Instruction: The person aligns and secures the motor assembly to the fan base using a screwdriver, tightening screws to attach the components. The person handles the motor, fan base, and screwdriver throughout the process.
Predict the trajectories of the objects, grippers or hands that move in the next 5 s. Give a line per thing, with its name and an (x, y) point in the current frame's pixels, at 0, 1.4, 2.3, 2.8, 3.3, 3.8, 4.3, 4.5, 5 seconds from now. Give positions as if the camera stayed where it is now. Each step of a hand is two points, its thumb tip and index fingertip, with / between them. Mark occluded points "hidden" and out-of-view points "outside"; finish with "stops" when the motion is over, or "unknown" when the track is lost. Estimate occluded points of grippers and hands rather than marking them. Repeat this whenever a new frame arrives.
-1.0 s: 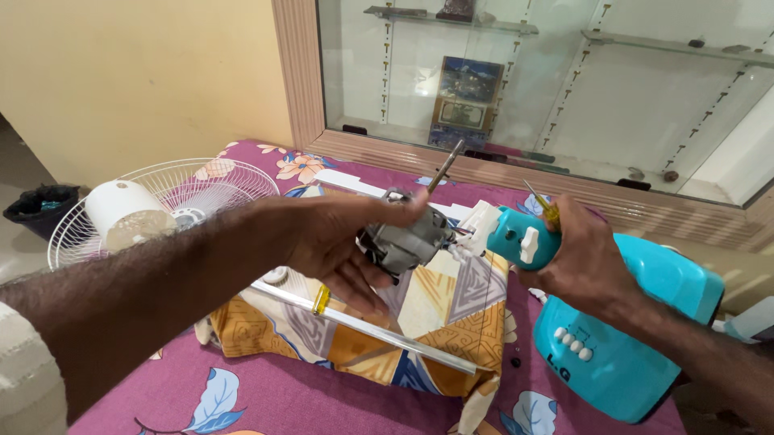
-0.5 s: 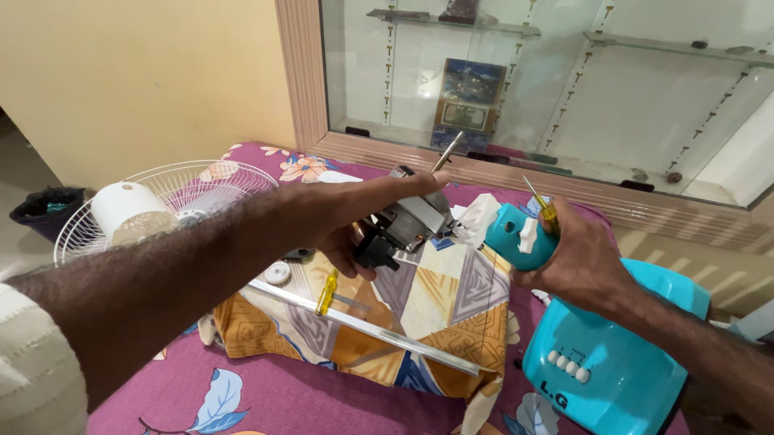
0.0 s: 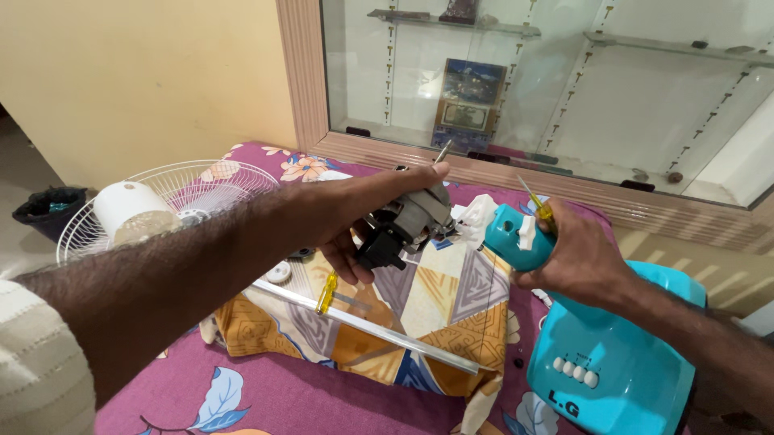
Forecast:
grey metal fan motor with shaft: (410, 217) (405, 216) (411, 214) (414, 221) (442, 227) (447, 242) (422, 239) (414, 240) (410, 248)
turquoise fan base with neck: (601, 329) (628, 323) (615, 325) (632, 342) (617, 342) (576, 352) (575, 356) stops
yellow-handled screwdriver: (541, 208) (535, 199) (536, 197) (530, 208) (540, 214) (510, 235) (516, 239) (515, 240) (511, 247)
left hand: (436, 166)/(403, 247) (406, 162)/(398, 247) (419, 169)/(409, 245) (425, 175)/(421, 249) (438, 282)/(444, 208) (430, 295)/(456, 213) (405, 277)/(420, 221) (407, 269)/(409, 222) (410, 256)/(393, 243)
right hand: (515, 282)/(538, 229) (518, 277)/(516, 198) (519, 284)/(517, 222) (527, 293)/(517, 227) (553, 276)/(535, 238) (536, 297)/(504, 262) (511, 308)/(509, 262) (504, 305)/(502, 249) (489, 312)/(508, 264)

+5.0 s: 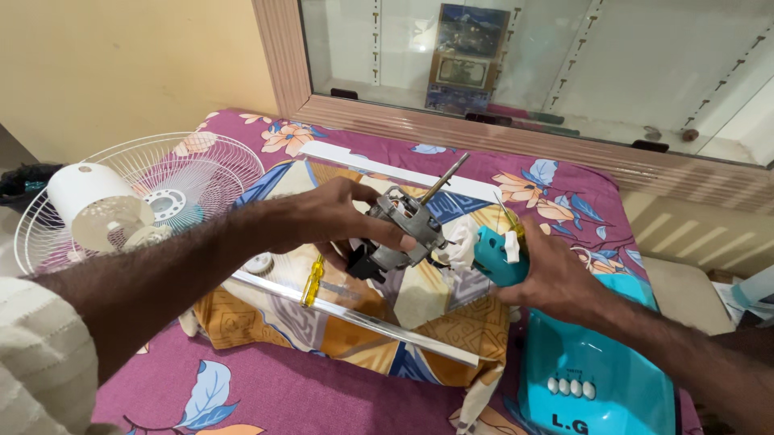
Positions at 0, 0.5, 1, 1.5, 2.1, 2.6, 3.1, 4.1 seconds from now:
grey metal fan motor with shaft: (402, 231) (395, 233) (388, 222) (376, 200) (410, 244) (396, 228) (381, 224) (375, 225)
turquoise fan base with neck: (583, 344) (612, 340) (610, 344) (613, 362) (627, 350) (605, 343) (578, 327) (600, 359)
yellow-handled screwdriver: (514, 224) (526, 220) (550, 234) (559, 228) (546, 225) (524, 217) (501, 205) (516, 236)
left hand: (401, 244)/(383, 224) (396, 240)/(373, 222) (399, 229)/(373, 213) (369, 221)/(369, 184) (378, 275)/(421, 216) (369, 248)/(415, 207) (361, 230)/(383, 194) (362, 241)/(376, 203)
right hand: (490, 295)/(510, 241) (511, 293)/(521, 233) (513, 283)/(537, 236) (542, 316)/(554, 247) (538, 292)/(541, 251) (514, 280)/(533, 240) (496, 267)/(513, 211) (500, 304)/(517, 231)

